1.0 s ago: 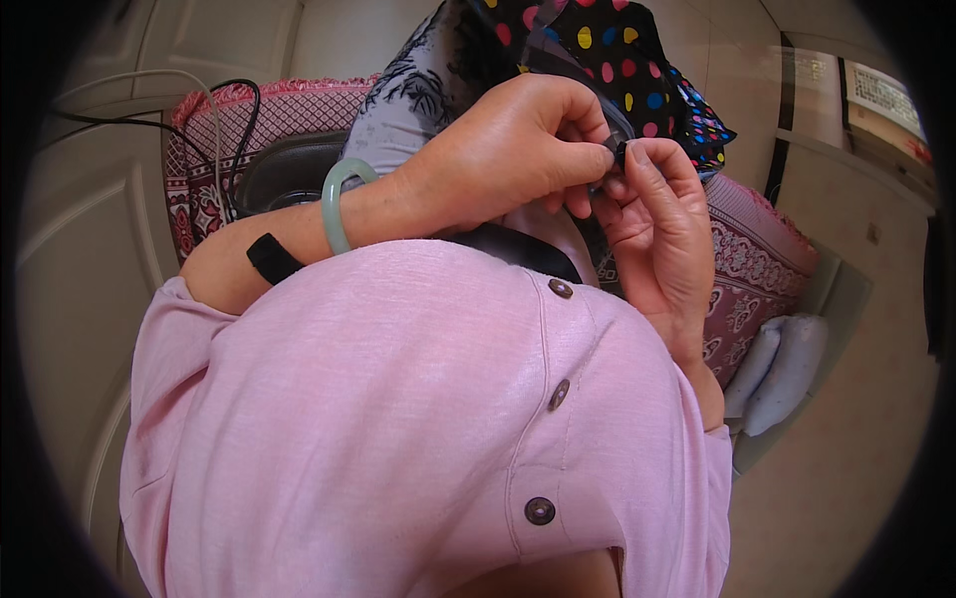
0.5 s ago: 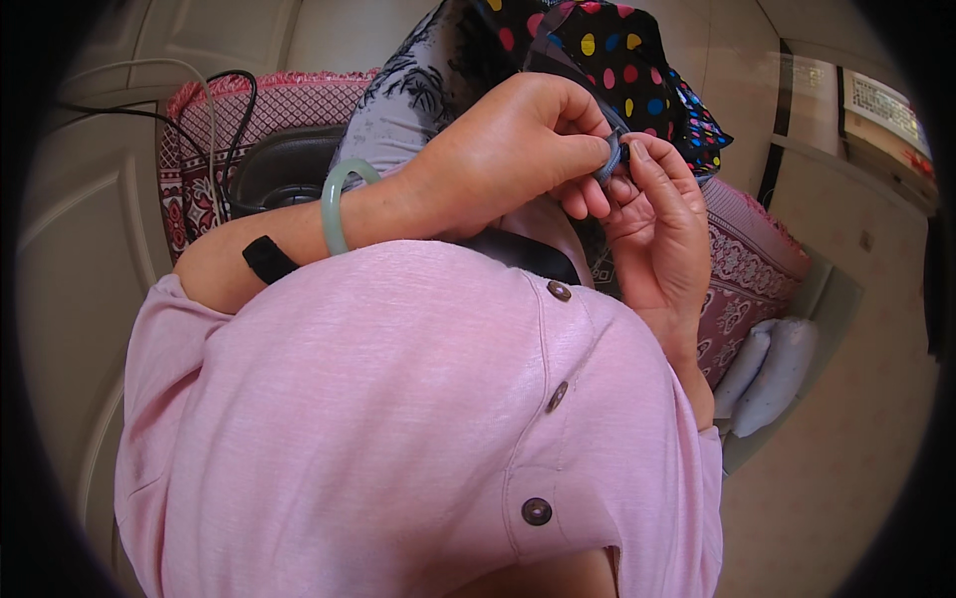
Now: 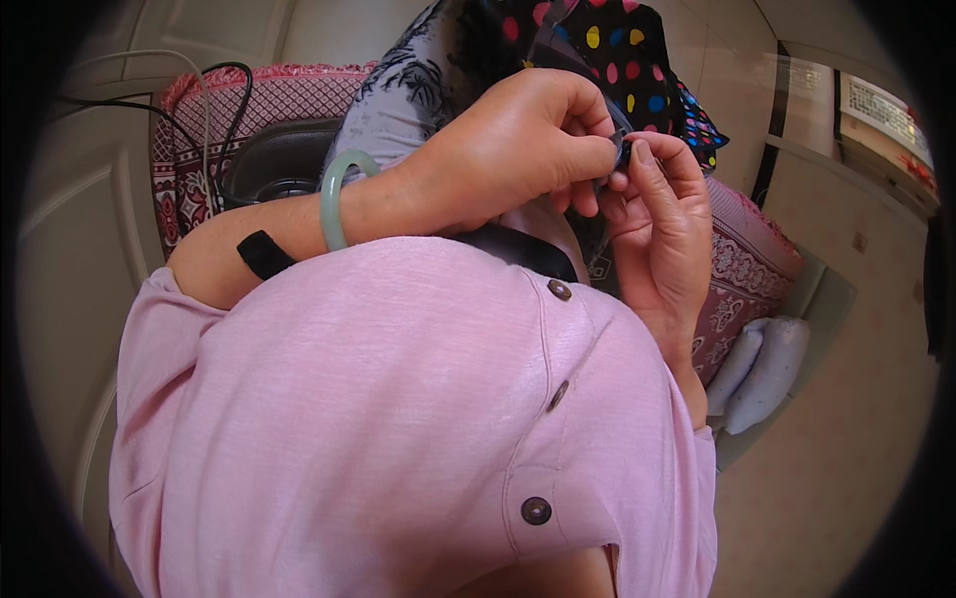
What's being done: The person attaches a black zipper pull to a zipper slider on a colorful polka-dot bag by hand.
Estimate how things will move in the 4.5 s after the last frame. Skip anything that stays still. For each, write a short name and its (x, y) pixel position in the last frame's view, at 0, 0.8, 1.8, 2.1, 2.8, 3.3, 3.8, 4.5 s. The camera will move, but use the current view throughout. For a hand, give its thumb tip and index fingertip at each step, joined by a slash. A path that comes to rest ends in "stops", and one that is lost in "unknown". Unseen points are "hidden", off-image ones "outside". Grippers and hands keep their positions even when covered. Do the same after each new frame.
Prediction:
colorful polka-dot bag: (615, 67) (613, 65) (612, 63) (612, 62) (616, 67) (631, 62) (633, 63) (857, 168)
left hand: (620, 154)/(610, 155) (618, 155)/(601, 158) (615, 151)/(600, 154) (614, 151)/(599, 154) (615, 154)/(597, 153) (624, 154)/(615, 151) (623, 156)/(613, 156) (827, 235)/(823, 228)
right hand: (647, 143)/(643, 139) (646, 145)/(641, 138) (645, 141)/(644, 138) (641, 144)/(641, 140) (635, 142)/(640, 146) (650, 141)/(648, 147) (633, 157)/(640, 158) (836, 242)/(831, 242)

